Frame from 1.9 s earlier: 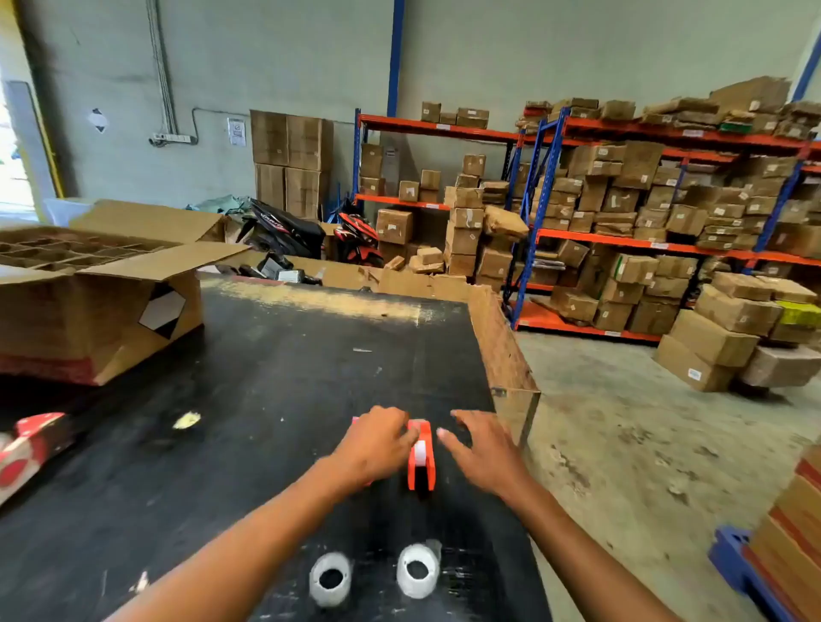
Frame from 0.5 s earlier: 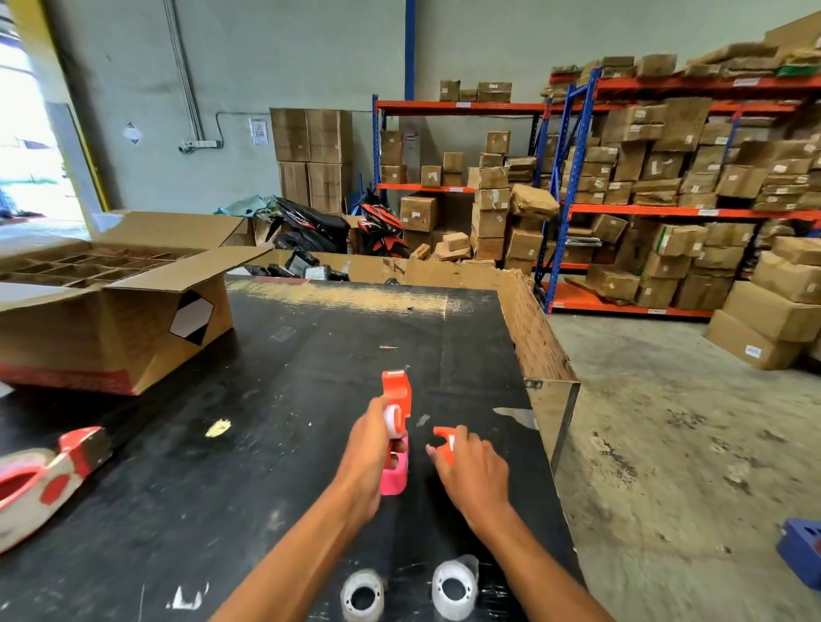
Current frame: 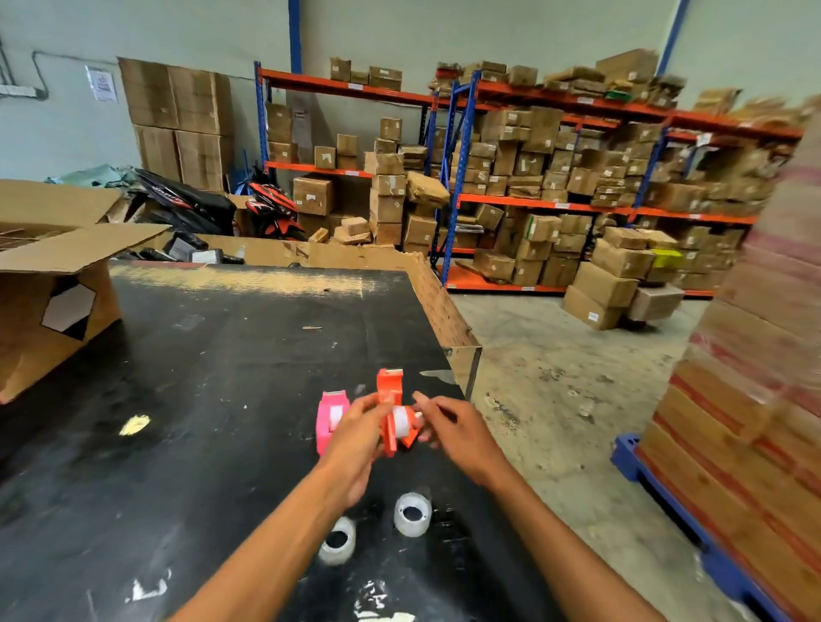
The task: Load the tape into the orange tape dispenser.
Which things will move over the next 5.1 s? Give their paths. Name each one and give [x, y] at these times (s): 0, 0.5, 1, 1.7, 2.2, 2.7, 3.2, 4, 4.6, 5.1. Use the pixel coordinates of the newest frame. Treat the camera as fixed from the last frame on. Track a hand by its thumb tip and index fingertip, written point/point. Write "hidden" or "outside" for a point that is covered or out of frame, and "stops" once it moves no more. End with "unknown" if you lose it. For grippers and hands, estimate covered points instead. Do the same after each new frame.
orange tape dispenser body: [389, 408] [403, 450] [345, 461] [381, 423] [357, 412] [378, 417] [394, 423] [368, 420] [371, 432] [377, 433]
orange dispenser side cover: [410, 436] [410, 436] [410, 436] [410, 436] [402, 406] [400, 409] [411, 420] [384, 423] [390, 453] [393, 460]
clear tape roll: [412, 514] [412, 514] [402, 491] [388, 430] [367, 420] [385, 423] [402, 431] [374, 438] [382, 446] [384, 449]
empty white tape core: [402, 421] [475, 537] [472, 556] stops
left hand: [395, 399]/[401, 399] [412, 437]/[413, 431] [352, 448]/[357, 441] [381, 415]/[392, 421] [356, 405]/[364, 409] [373, 412]/[387, 415] [391, 421]/[393, 405] [364, 413]/[355, 378] [372, 422]/[370, 386] [376, 418]/[379, 391]
right hand: [414, 398]/[412, 424] [455, 537]/[470, 504] [390, 490]/[406, 460] [391, 445]/[376, 409] [398, 416]/[403, 402] [407, 420]/[396, 400] [418, 437]/[406, 414] [368, 422]/[361, 409] [371, 428]/[368, 407] [381, 434]/[389, 429]

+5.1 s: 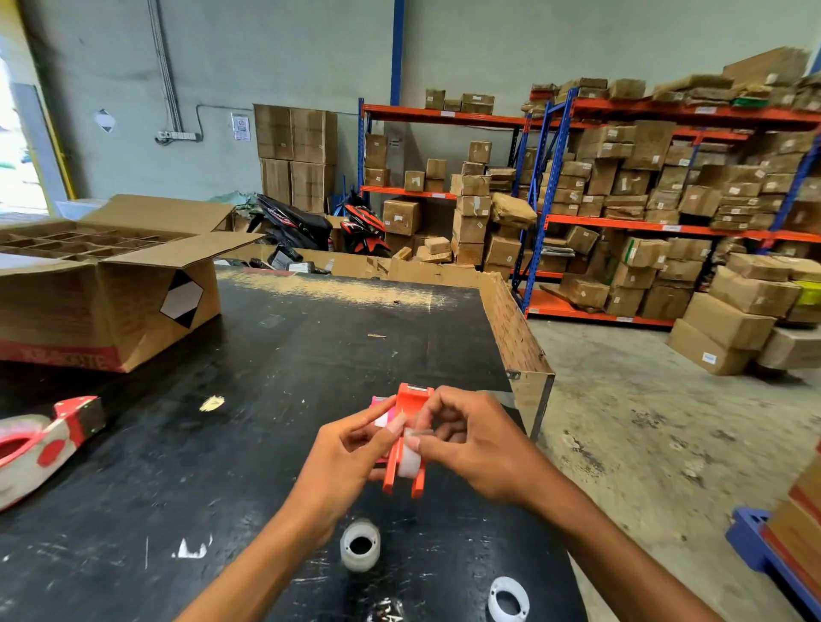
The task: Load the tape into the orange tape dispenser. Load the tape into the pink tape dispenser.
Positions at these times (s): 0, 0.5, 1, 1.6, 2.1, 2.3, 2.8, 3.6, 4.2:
orange tape dispenser body: [403, 436] [399, 444] [408, 448] [426, 467] [432, 467] [433, 464] [439, 432] [446, 431] [440, 419]
orange dispenser side cover: [421, 469] [418, 475] [425, 482] [443, 476] [448, 474] [450, 473] [455, 435] stops
clear tape roll: [409, 455] [407, 461] [414, 467] [424, 480] [426, 489] [426, 488] [439, 446] [449, 435] [446, 428]
left hand: [405, 421]/[413, 395] [402, 427]/[411, 402] [406, 436]/[410, 408] [425, 444]/[437, 421] [442, 466]/[444, 419] [440, 469]/[445, 420] [445, 419]/[438, 409] [446, 418]/[448, 423] [431, 406]/[433, 404]
right hand: [407, 438]/[417, 435] [409, 452]/[393, 432] [398, 440]/[395, 440] [442, 397]/[440, 403] [445, 396]/[442, 403] [444, 398]/[444, 409] [473, 389]/[462, 406] [457, 408]/[462, 442] [467, 398]/[460, 415]

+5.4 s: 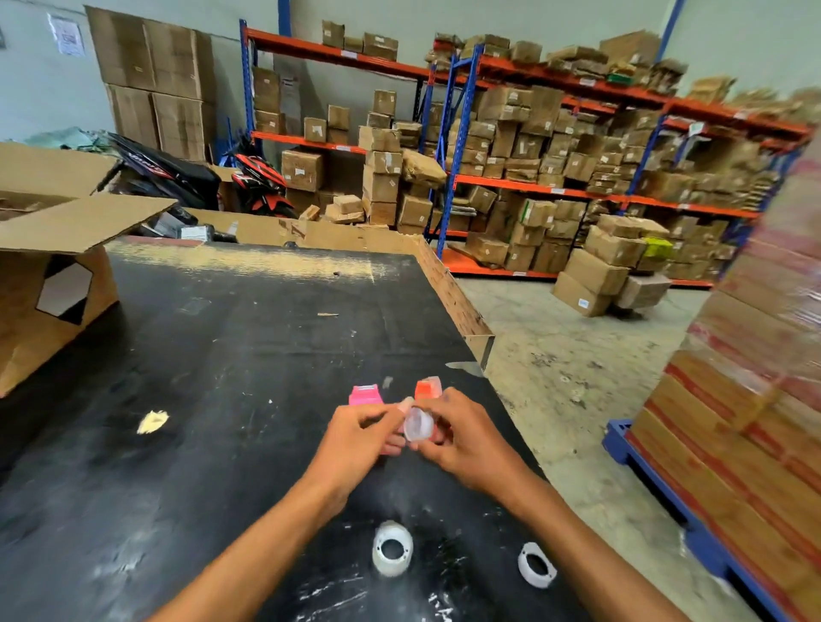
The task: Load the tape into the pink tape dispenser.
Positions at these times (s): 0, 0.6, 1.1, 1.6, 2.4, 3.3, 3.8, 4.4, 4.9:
clear tape roll: [391, 548] [391, 548] [391, 548] [392, 460] [422, 453] [382, 394] [373, 408] [372, 411] [371, 415]
empty white tape core: [417, 425] [436, 479] [448, 516] [459, 551] stops
small plastic tape spindle: [416, 425] [429, 491] [387, 483] [370, 470] [417, 458] hidden hidden hidden hidden
left hand: [409, 409]/[419, 420] [432, 471]/[448, 488] [388, 475]/[392, 469] [361, 469]/[364, 456] [427, 456]/[435, 442] [361, 418]/[380, 391] [385, 433]/[376, 385] [384, 433]/[362, 391] [383, 433]/[365, 390]
right hand: [412, 440]/[406, 415] [433, 487]/[429, 447] [400, 546]/[412, 513] [402, 479]/[396, 407] [430, 479]/[423, 397] [382, 410]/[378, 381] [375, 419]/[376, 404] [372, 416]/[356, 386] [376, 406]/[372, 407]

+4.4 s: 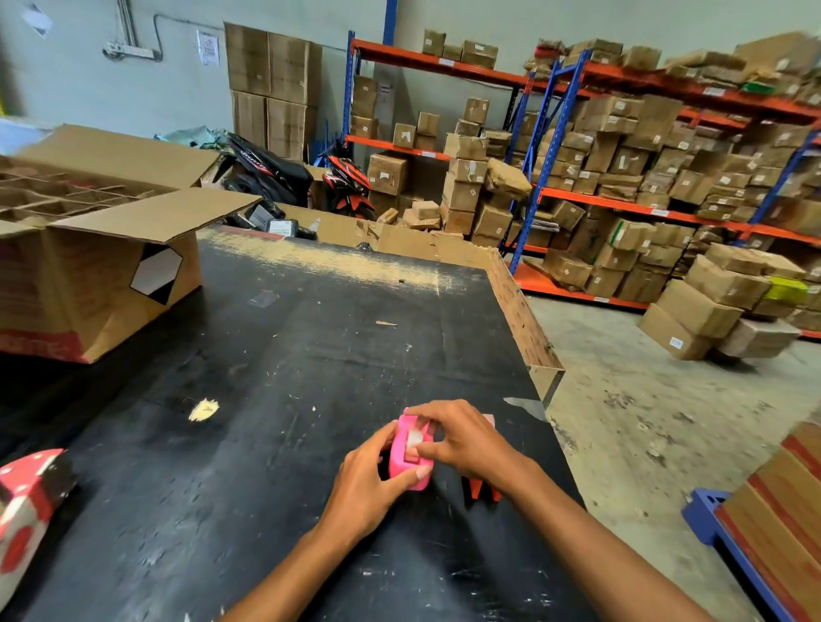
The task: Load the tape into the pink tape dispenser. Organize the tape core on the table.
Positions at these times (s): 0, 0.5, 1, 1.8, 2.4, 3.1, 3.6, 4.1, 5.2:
empty white tape core: outside outside outside outside outside outside outside outside [370, 462]
empty white tape core: outside outside outside outside outside outside outside outside [319, 450]
left hand: [423, 472]/[407, 419] [423, 472]/[410, 419] [425, 472]/[409, 420] [424, 471]/[413, 412] [429, 470]/[417, 426] [433, 474]/[422, 425] [457, 485]/[424, 422] outside/[518, 616] [329, 454]/[328, 425]
right hand: [413, 450]/[402, 412] [419, 440]/[414, 440] [415, 431]/[405, 422] [427, 416]/[422, 414] [418, 404]/[418, 398] [427, 396]/[422, 404] [503, 428]/[499, 429] outside [362, 468]/[351, 418]

